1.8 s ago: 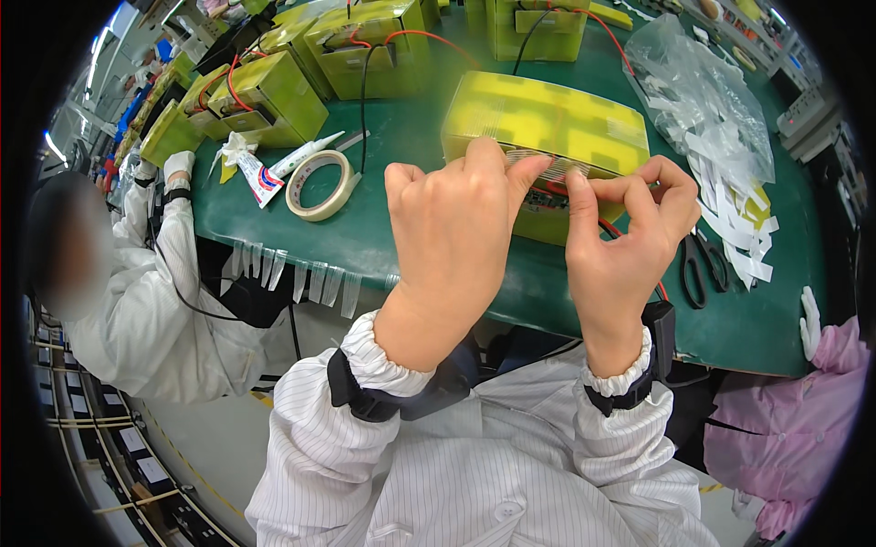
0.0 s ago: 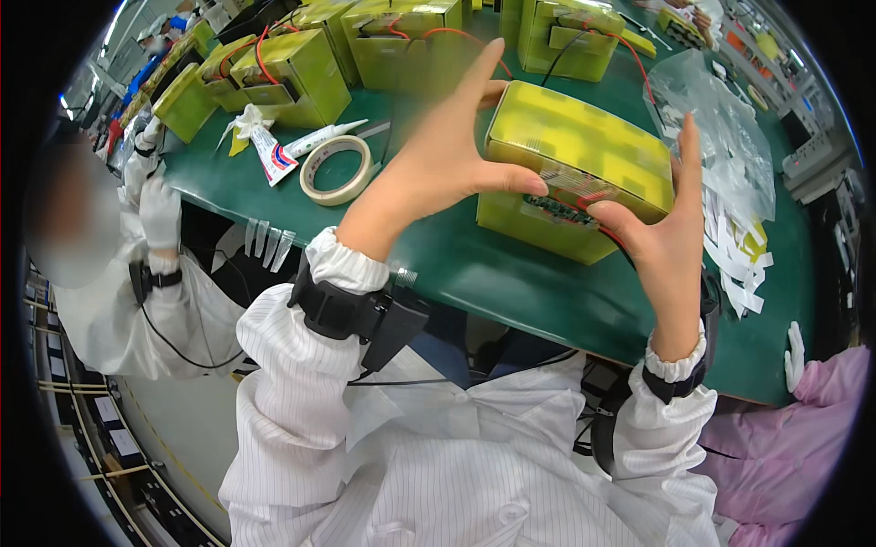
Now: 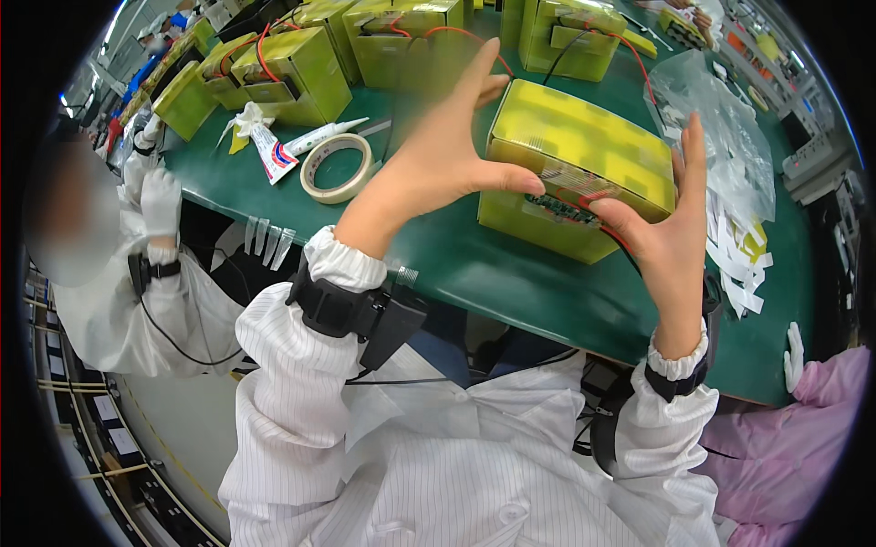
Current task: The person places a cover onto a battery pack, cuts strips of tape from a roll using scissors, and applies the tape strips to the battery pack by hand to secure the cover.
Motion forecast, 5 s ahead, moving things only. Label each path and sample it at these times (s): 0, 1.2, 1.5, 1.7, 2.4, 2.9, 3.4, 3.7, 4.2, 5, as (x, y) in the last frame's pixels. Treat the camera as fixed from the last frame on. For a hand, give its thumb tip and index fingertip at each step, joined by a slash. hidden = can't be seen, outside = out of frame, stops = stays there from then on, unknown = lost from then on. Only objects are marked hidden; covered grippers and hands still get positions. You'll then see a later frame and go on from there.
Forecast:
left hand: (543, 192)/(488, 52) (531, 351)/(524, 291) (530, 348)/(521, 344) (539, 334)/(543, 291) (515, 313)/(540, 326) (495, 328)/(531, 304) (468, 305)/(462, 302) (490, 294)/(470, 221) (503, 232)/(479, 166) (538, 308)/(461, 200)
right hand: (595, 197)/(684, 118) (749, 289)/(713, 273) (626, 304)/(597, 375) (586, 308)/(575, 392) (523, 314)/(522, 379) (531, 311)/(526, 385) (746, 313)/(714, 328) (775, 270)/(742, 237) (762, 262)/(692, 199) (590, 212)/(667, 142)

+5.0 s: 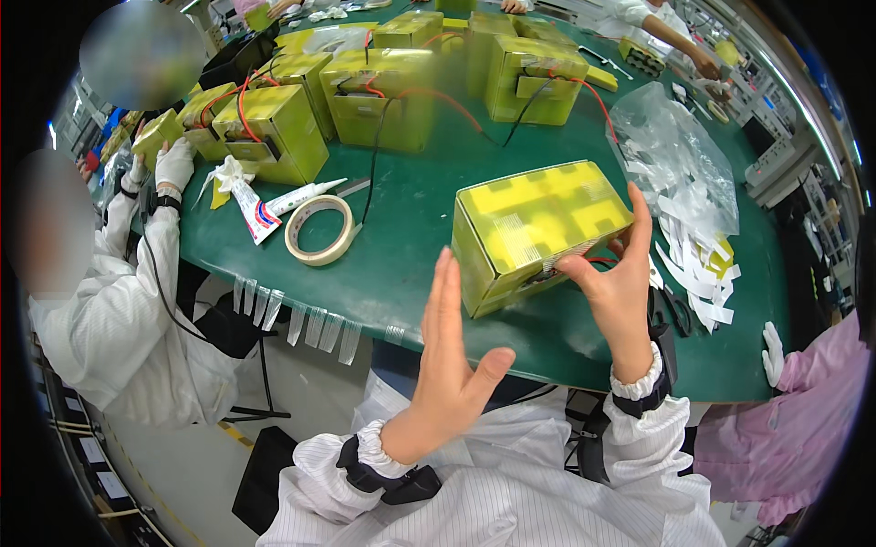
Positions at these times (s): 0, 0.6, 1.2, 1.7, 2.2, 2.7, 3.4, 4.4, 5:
yellow battery pack with wires: (537, 232) (518, 237) (518, 237) (518, 237) (518, 237) (518, 237) (532, 235) (525, 219) (513, 223)
clear filament tape strip: (349, 343) (349, 343) (423, 326) (479, 222) (480, 227) (477, 226) (464, 209) stops
left hand: (518, 356)/(443, 263) (326, 377)/(326, 366) (416, 367)/(412, 371) (450, 222)/(457, 255) (466, 226)/(469, 258) (478, 228)/(485, 268) (460, 225)/(454, 231) (502, 282)/(428, 213) (458, 267)/(406, 178)
right hand: (559, 263)/(628, 189) (560, 354)/(645, 248) (582, 348)/(586, 297) (514, 177)/(533, 210) (505, 205)/(532, 222) (506, 216)/(537, 218) (598, 176)/(620, 162) (687, 179)/(610, 184) (674, 240)/(630, 230)

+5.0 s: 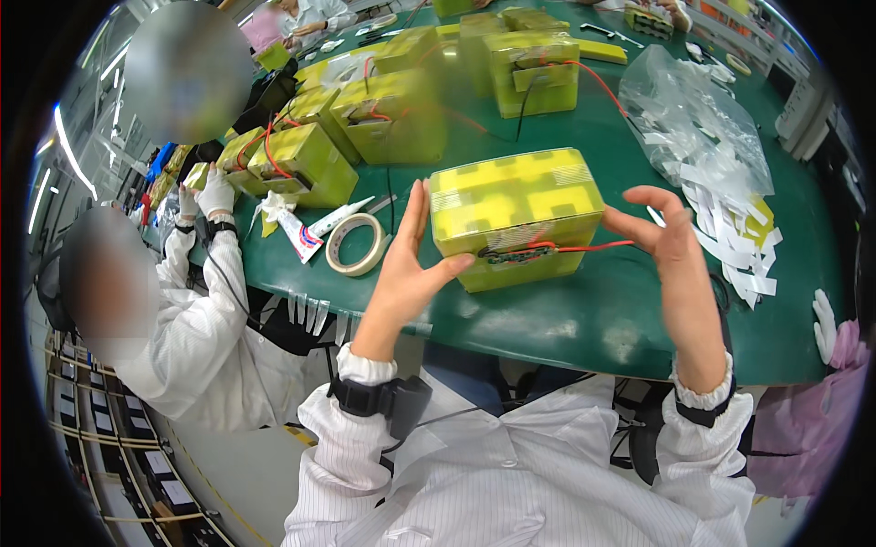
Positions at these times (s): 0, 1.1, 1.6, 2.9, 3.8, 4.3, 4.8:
clear filament tape strip: hidden (494, 346) (594, 327) hidden hidden hidden hidden
left hand: (472, 263)/(419, 189) (501, 391)/(490, 356) (586, 436)/(596, 311) (562, 265)/(557, 203) (559, 281)/(563, 212) (569, 284)/(565, 209) (579, 290)/(557, 190)
right hand: (668, 209)/(631, 206) (581, 321)/(579, 269) (618, 315)/(628, 300) (598, 218)/(596, 196) (584, 210)/(614, 103) (576, 214)/(565, 127) (577, 198)/(557, 147)

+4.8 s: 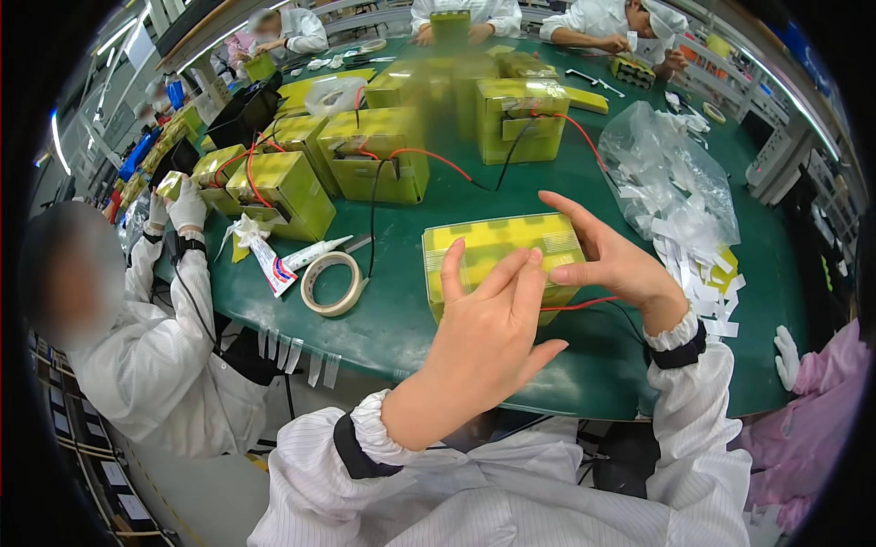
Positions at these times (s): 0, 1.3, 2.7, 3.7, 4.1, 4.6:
yellow battery pack with wires: (502, 267) (538, 284) (492, 283) stops
clear filament tape strip: (330, 371) (330, 371) (445, 359) (500, 288) (498, 293) (507, 288)
left hand: (554, 344)/(542, 255) (547, 476)/(553, 375) (445, 417)/(441, 391) (492, 302)/(508, 320) (488, 307)/(502, 322) (493, 302)/(507, 320)
right hand: (557, 258)/(539, 206) (669, 246)/(611, 225) (636, 372)/(657, 278) (514, 263)/(524, 257) (511, 268)/(523, 263) (510, 265)/(524, 255)

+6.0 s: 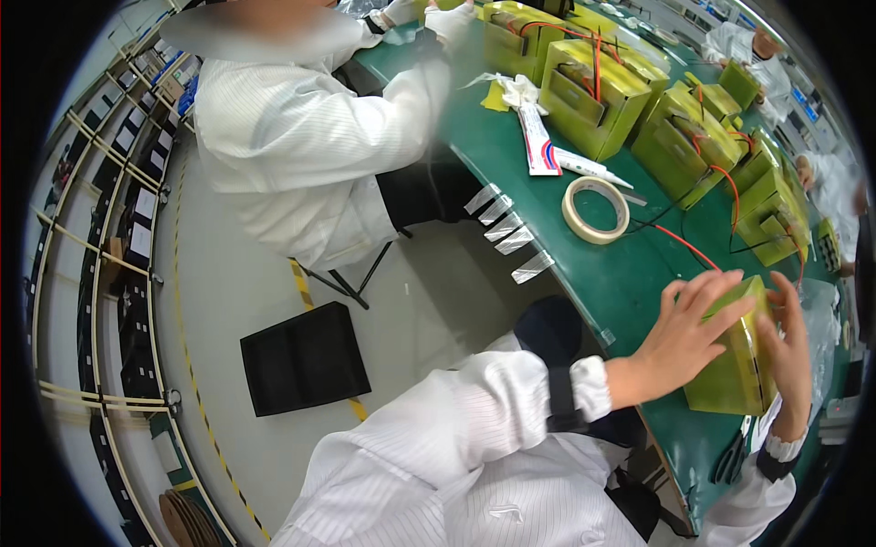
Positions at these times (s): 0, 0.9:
yellow battery pack with wires: (732, 349) (764, 356)
clear filament tape strip: (532, 268) (735, 431)
left hand: (715, 357)/(732, 306) (696, 457)/(705, 436)
right hand: (763, 321)/(773, 275) (758, 455)/(778, 411)

